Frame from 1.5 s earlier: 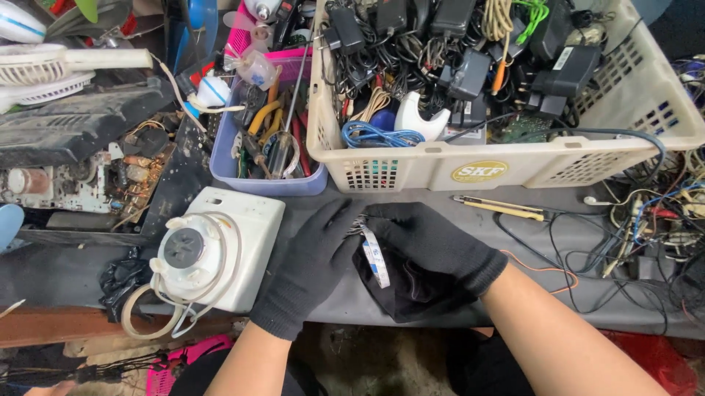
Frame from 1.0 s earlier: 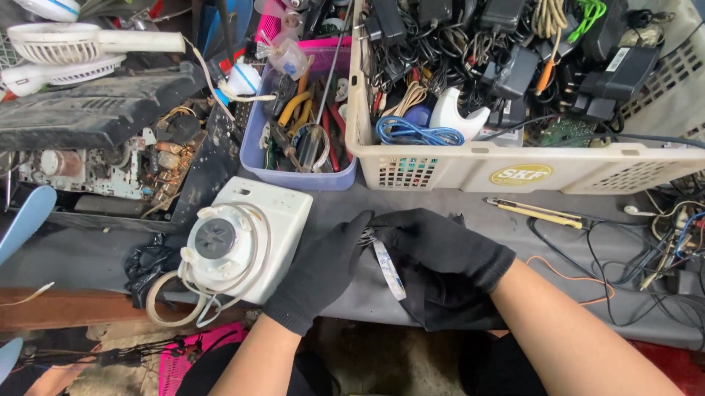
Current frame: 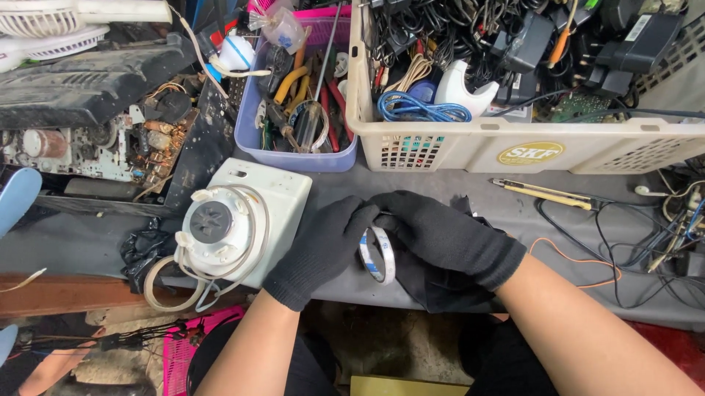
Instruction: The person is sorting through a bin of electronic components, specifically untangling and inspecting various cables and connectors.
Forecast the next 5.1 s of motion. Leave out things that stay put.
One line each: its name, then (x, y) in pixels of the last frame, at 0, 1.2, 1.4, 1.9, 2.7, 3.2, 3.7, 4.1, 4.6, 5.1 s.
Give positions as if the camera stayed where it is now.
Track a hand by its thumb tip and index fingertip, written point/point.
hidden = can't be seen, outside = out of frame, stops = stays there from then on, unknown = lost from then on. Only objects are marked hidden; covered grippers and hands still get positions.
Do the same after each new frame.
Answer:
black RCA cable bundle with red and white plugs: (372, 217) (371, 212) (370, 198) (361, 202) (360, 232) (356, 241) (360, 241) (363, 234) (370, 224) (374, 189)
white and blue tape roll: (378, 254) (382, 246) (381, 231) (377, 228) (364, 208) (361, 201) (360, 198) (362, 190) (365, 184) (394, 189)
left hand: (373, 206)/(367, 220) (375, 193)/(366, 192) (362, 182)/(354, 186) (354, 193)/(363, 202) (365, 192)/(366, 204) (356, 199)/(362, 210) (362, 201)/(366, 216) (367, 199)/(369, 204) (372, 200)/(371, 194) (392, 221)/(380, 212)
right hand: (376, 218)/(361, 204) (370, 211)/(365, 205) (376, 197)/(372, 191) (371, 202)/(371, 194) (360, 231)/(369, 232) (367, 240)/(369, 232) (371, 246)/(369, 228) (374, 226)/(381, 231) (381, 218)/(378, 221) (386, 188)/(385, 188)

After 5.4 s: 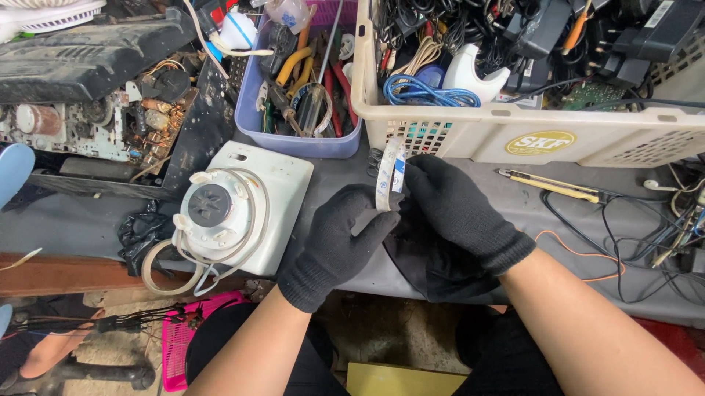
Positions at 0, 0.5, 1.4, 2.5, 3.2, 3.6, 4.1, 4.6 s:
black RCA cable bundle with red and white plugs: (378, 165) (395, 164) (385, 182) (390, 207) (390, 196) (380, 198) (399, 190) (401, 189)
white and blue tape roll: (391, 174) (403, 202) (395, 225) (381, 233) (376, 229) (379, 229) (384, 226) (392, 223)
left hand: (403, 210)/(392, 205) (405, 239)/(395, 231) (357, 190)/(359, 179) (389, 215)/(397, 188) (376, 200)/(382, 179) (381, 207)/(383, 178) (375, 211)/(380, 184) (381, 213)/(389, 183)
right hand: (397, 164)/(400, 161) (410, 160)/(398, 161) (406, 176)/(397, 184) (394, 200)/(386, 206) (381, 218)/(379, 179) (383, 207)/(380, 181) (381, 202)/(380, 183) (387, 193)/(384, 181)

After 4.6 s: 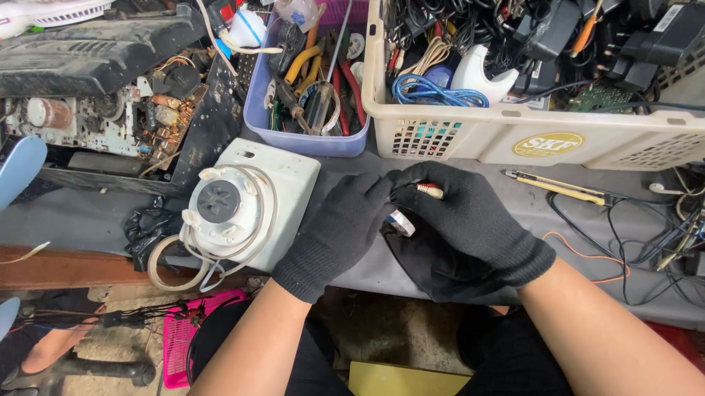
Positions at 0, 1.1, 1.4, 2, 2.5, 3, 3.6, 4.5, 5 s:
black RCA cable bundle with red and white plugs: (410, 188) (600, 137) (635, 91) (603, 100) (614, 102) (619, 100) stops
white and blue tape roll: (400, 222) (547, 186) (609, 161) (609, 158) (608, 164) (600, 168) (569, 173) stops
yellow utility knife: (557, 187) (557, 187) (557, 187) (557, 187) (557, 187) (545, 185) (531, 183) (593, 178) (602, 155)
left hand: (389, 211)/(397, 182) (568, 152)/(575, 121) (615, 103)/(624, 77) (598, 102)/(590, 92) (612, 107)/(596, 91) (615, 112)/(591, 91) (617, 87)/(594, 86) (612, 76)/(594, 84) (617, 90)/(599, 86)
right hand: (396, 192)/(393, 180) (547, 208)/(555, 228) (618, 176)/(587, 169) (619, 172)/(592, 151) (603, 186)/(566, 172) (629, 189)/(610, 155) (534, 187)/(536, 176) (647, 179)/(630, 184) (695, 163)/(670, 137)

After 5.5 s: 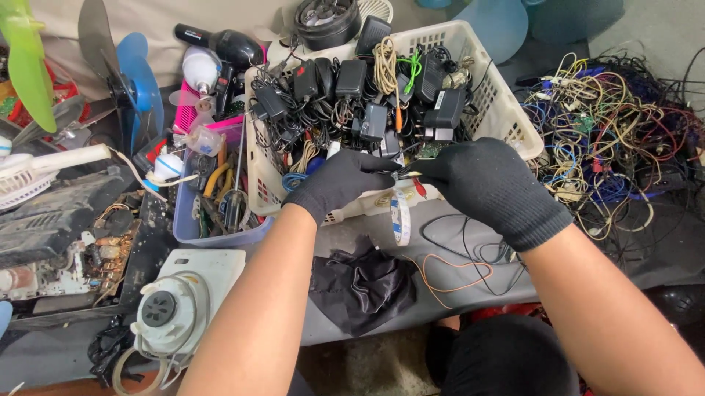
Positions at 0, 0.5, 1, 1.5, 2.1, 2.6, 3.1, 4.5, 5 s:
black RCA cable bundle with red and white plugs: (401, 176) (400, 173) (400, 176) (401, 176) (406, 170) (402, 166) (386, 149) (344, 131) (361, 87)
yellow utility knife: (415, 174) (405, 169) (404, 172) (408, 175) (451, 162) (446, 224) (430, 219) hidden hidden
left hand: (397, 177)/(397, 163) (390, 169)/(394, 164) (397, 173)/(398, 169) (398, 173)/(399, 169) (377, 208)/(395, 167) (400, 174)/(395, 175) (381, 146)/(379, 167) (351, 146)/(353, 147) (377, 106)/(359, 82)
right hand: (432, 179)/(420, 177) (424, 176)/(421, 188) (431, 172)/(420, 187) (435, 173)/(419, 183) (455, 172)/(455, 160) (451, 232)/(447, 227) (428, 209)/(423, 201) (414, 217)/(410, 212) (406, 222)/(403, 215)

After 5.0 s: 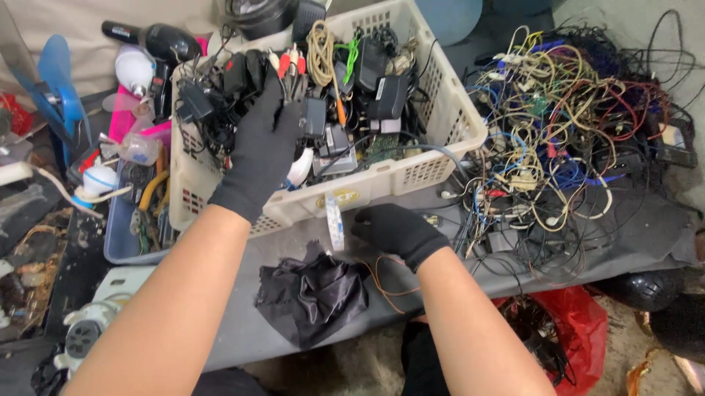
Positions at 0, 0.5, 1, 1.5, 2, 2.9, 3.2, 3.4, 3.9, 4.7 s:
black RCA cable bundle with red and white plugs: (289, 86) (369, 2) (396, 28) (386, 44) stops
left hand: (300, 107)/(282, 80) (379, 2)/outside (404, 54)/(402, 37) (401, 74)/(413, 59) (480, 173)/(485, 167) (483, 193)/(483, 176) (482, 193)/(477, 168) (472, 183)/(469, 167) (513, 164)/(516, 152) (520, 164)/(513, 154)
right hand: (353, 228)/(355, 219) (354, 236)/(361, 233) (363, 235)/(364, 224) (383, 214)/(386, 218) (522, 187)/(516, 208) (498, 208)/(504, 188) (493, 204)/(507, 191) (521, 176)/(519, 193) (530, 169)/(513, 176) (609, 169)/(604, 161)

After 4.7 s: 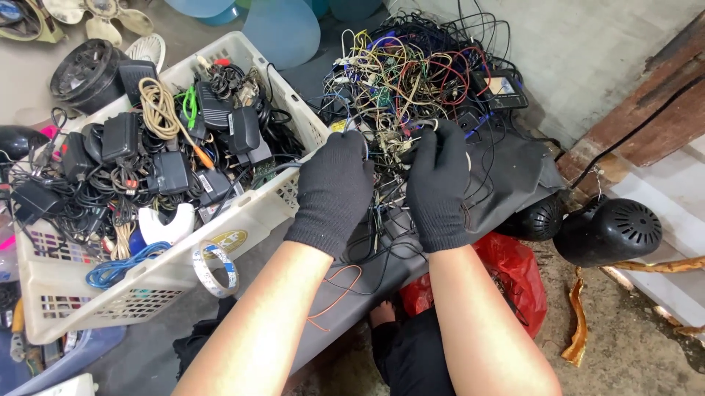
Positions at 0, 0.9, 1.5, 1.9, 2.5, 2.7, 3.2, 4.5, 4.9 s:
short flat gray cable: (363, 141) (328, 106) (316, 136) (344, 160) (340, 183) (385, 178) (327, 198) (104, 356) (123, 362)
left hand: (365, 153)/(357, 146) (326, 114)/(326, 103) (276, 75)/(290, 63) (295, 99)/(319, 84) (274, 128)/(292, 132) (353, 196)/(344, 157) (288, 144)/(304, 167) (90, 371)/outside (120, 363)/(108, 378)
right hand: (434, 134)/(428, 128) (394, 143)/(431, 110) (344, 178)/(341, 162) (343, 173)/(337, 162) (385, 144)/(370, 161) (400, 143)/(372, 151) (330, 189)/(328, 159) outside (117, 392)/(145, 375)

